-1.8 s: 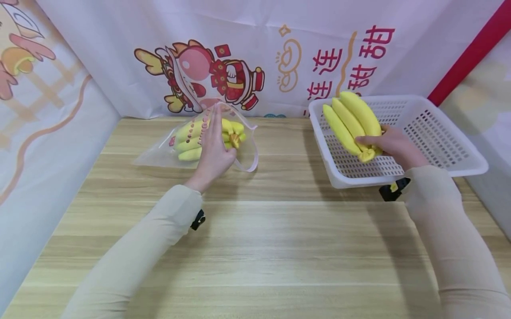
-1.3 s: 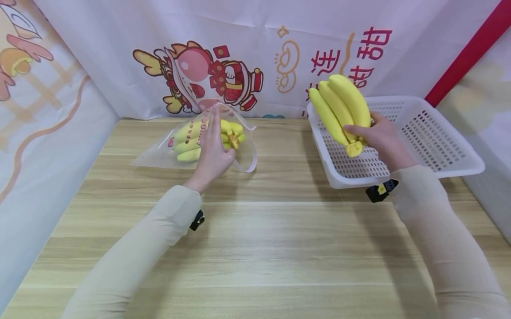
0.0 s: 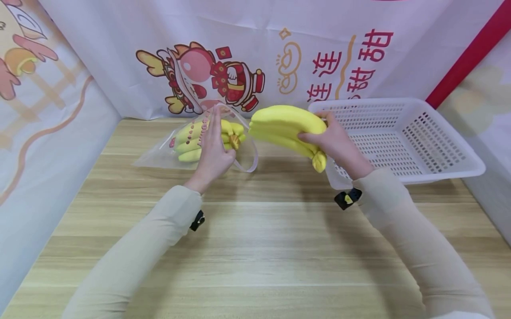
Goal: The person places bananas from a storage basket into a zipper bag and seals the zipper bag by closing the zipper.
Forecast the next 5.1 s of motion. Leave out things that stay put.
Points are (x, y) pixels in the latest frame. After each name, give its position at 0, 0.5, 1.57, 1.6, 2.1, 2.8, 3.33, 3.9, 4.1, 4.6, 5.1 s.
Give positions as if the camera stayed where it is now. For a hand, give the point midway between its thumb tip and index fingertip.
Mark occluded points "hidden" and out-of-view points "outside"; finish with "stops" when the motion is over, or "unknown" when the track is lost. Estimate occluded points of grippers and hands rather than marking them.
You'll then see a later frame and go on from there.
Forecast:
yellow banana bunch: (288, 130) (274, 142) (256, 142) (256, 142) (255, 140) (253, 138) (252, 134) (249, 137) (247, 136) (244, 138) (239, 139)
yellow banana bunch with green tips: (199, 141) (199, 141) (199, 141) (199, 141) (199, 141) (199, 141) (199, 141) (199, 141) (199, 141) (189, 138) (191, 140)
right hand: (303, 127) (290, 136) (272, 137) (272, 138) (269, 137) (267, 137) (264, 137) (260, 140) (259, 139) (250, 137) (249, 137)

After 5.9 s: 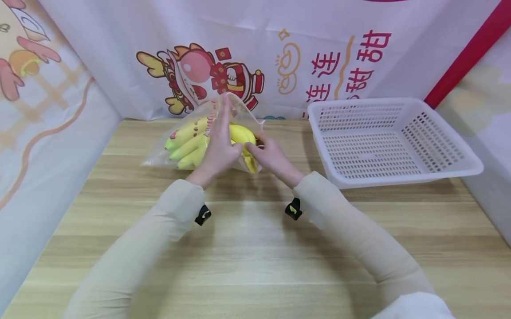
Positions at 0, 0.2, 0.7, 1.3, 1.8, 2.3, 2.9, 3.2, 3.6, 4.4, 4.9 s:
yellow banana bunch: (235, 140) (234, 135) (234, 133) (232, 137) (239, 140) (243, 140) (248, 140) (250, 139) (249, 136) (251, 132) (249, 136)
yellow banana bunch with green tips: (192, 138) (190, 139) (201, 150) (201, 153) (214, 163) (222, 165) (229, 166) (230, 165) (231, 163) (236, 163) (236, 163)
clear zipper bag: (208, 136) (210, 132) (219, 125) (223, 124) (228, 125) (234, 128) (239, 129) (241, 128) (242, 125) (244, 121) (246, 122)
left hand: (230, 119) (224, 111) (211, 92) (210, 85) (201, 84) (198, 92) (198, 106) (201, 114) (200, 105) (207, 95) (210, 94)
right hand: (243, 139) (245, 133) (255, 113) (256, 107) (265, 101) (273, 97) (283, 99) (286, 100) (289, 92) (270, 67) (215, 80)

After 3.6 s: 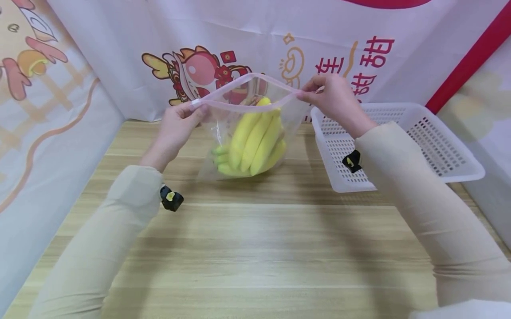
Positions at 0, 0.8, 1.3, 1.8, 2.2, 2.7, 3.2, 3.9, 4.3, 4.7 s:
left hand: (206, 107) (213, 97) (217, 96) (221, 98) (215, 95) (214, 100) (215, 101) (211, 98) (201, 98) (202, 94)
right hand: (294, 96) (277, 70) (223, 83) (218, 89) (218, 96) (221, 103) (212, 104) (219, 107) (232, 106) (235, 105)

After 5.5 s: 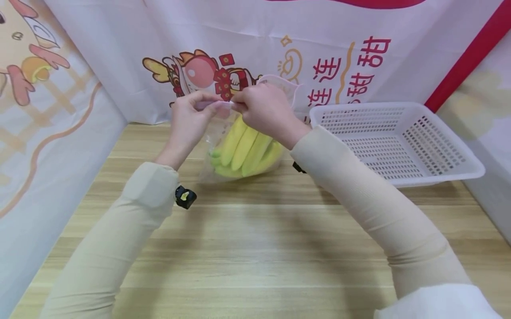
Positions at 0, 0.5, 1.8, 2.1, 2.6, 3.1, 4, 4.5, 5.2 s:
yellow banana bunch with green tips: (241, 168) (246, 166) stops
left hand: (220, 101) (209, 101) (210, 100) (209, 100) (205, 100) (203, 101) (199, 101) (197, 101) (190, 101)
right hand: (230, 108) (240, 103) (234, 102) (241, 102) (251, 99) (257, 99) (266, 96) (274, 94) (291, 93)

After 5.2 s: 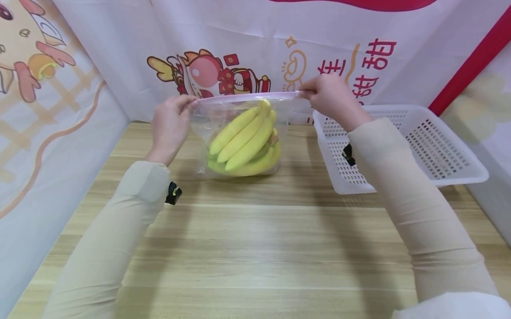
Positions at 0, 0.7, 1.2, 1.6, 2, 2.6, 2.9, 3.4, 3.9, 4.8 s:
yellow banana bunch: (245, 134) (245, 132) (246, 130) (246, 128) (244, 126) (244, 124) (244, 123) (242, 121) (240, 124) (228, 131)
yellow banana bunch with green tips: (251, 163) (250, 163) (248, 163) (248, 161) (247, 160) (246, 158) (246, 157) (243, 156) (241, 159) (229, 160)
clear zipper bag: (244, 132) (244, 131) (243, 130) (245, 129) (244, 127) (242, 125) (242, 124) (240, 122) (239, 127) (228, 137)
left hand: (195, 101) (187, 109) (192, 111) (201, 118) (207, 129) (208, 129) (207, 129) (207, 130) (207, 127) (193, 129)
right hand: (295, 94) (291, 97) (289, 94) (288, 93) (289, 94) (277, 123) (272, 128) (268, 130) (265, 132) (249, 140)

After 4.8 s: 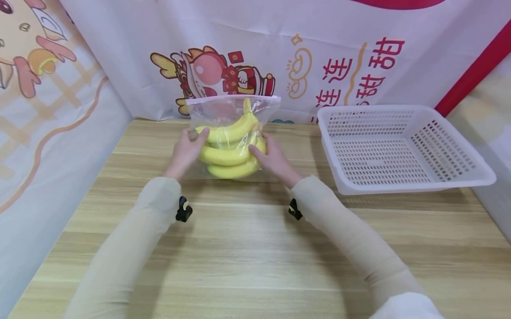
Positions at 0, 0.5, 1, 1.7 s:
yellow banana bunch: (232, 129) (219, 132) (211, 134) (211, 134)
yellow banana bunch with green tips: (232, 159) (216, 160) (208, 162) (208, 161)
clear zipper bag: (232, 136) (217, 138) (210, 139) (210, 140)
left hand: (196, 127) (179, 126) (171, 127) (171, 128)
right hand: (252, 139) (233, 146) (225, 150) (226, 149)

